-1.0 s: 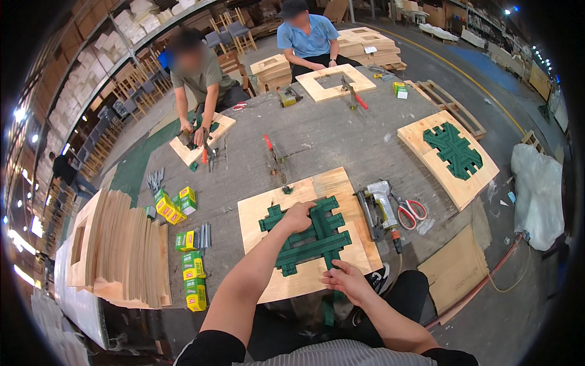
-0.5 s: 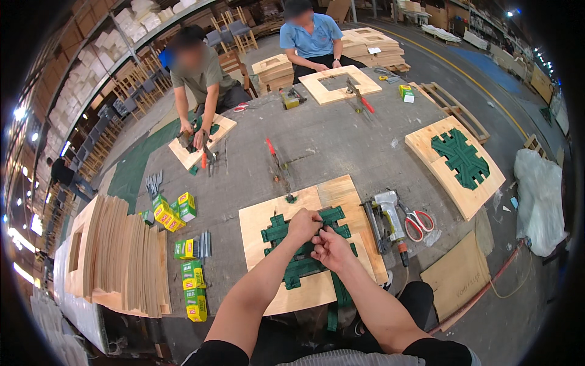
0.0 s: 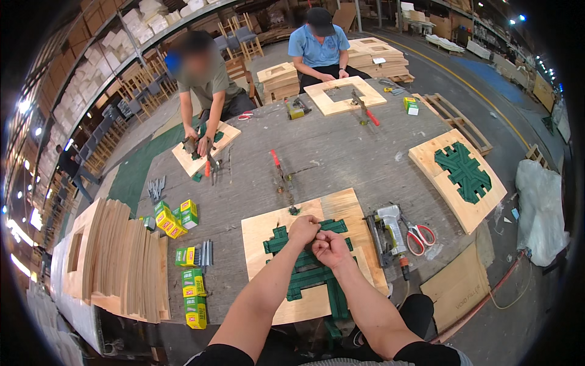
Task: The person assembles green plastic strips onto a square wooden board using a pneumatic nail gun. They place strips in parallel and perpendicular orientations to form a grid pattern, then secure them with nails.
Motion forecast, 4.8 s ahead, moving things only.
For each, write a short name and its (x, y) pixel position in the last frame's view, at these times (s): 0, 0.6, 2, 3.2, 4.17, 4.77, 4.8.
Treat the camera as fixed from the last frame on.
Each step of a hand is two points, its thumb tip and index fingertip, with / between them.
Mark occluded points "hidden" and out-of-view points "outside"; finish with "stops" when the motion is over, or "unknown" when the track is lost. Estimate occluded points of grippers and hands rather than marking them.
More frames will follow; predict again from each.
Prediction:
long green webbing strap: (331, 276) (320, 253) (324, 260) (331, 261) stops
silver pneumatic nail gun: (389, 232) (389, 232) (389, 232) (389, 232) (384, 233) (359, 235) (358, 233)
left hand: (317, 225)/(314, 224) (309, 209)/(305, 206) (308, 220)/(303, 215) (319, 234)/(312, 220) stops
right hand: (320, 229)/(318, 229) (316, 289)/(319, 274) (316, 219)/(315, 214) (317, 216)/(319, 214) (387, 224)/(396, 222) (349, 213)/(354, 215) (343, 212)/(348, 214)

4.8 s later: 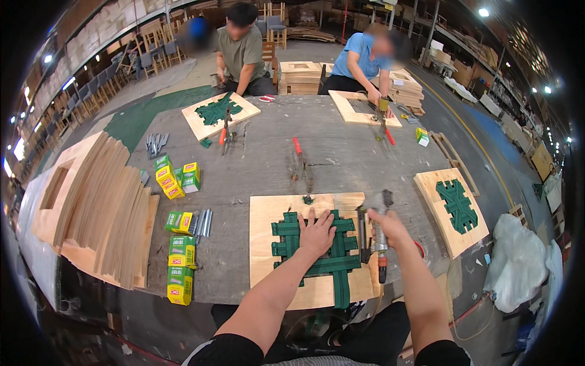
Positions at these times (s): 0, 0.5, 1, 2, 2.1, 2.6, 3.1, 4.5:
silver pneumatic nail gun: (378, 229) (343, 221) (342, 219) (345, 221) (347, 221) (353, 222) (378, 230) (386, 236)
left hand: (330, 224)/(327, 210) (333, 224)/(331, 209) (329, 223)/(328, 212) (328, 225)/(326, 217) (327, 225)/(326, 218) (318, 229)/(319, 223) (339, 311)/(333, 299) (327, 297)/(347, 281)
right hand: (364, 208)/(366, 212) (334, 209)/(337, 206) (333, 210)/(337, 209) (335, 213)/(338, 210) (336, 212)/(339, 209) (344, 208)/(348, 210) (378, 220)/(384, 218) (335, 295)/(330, 304)

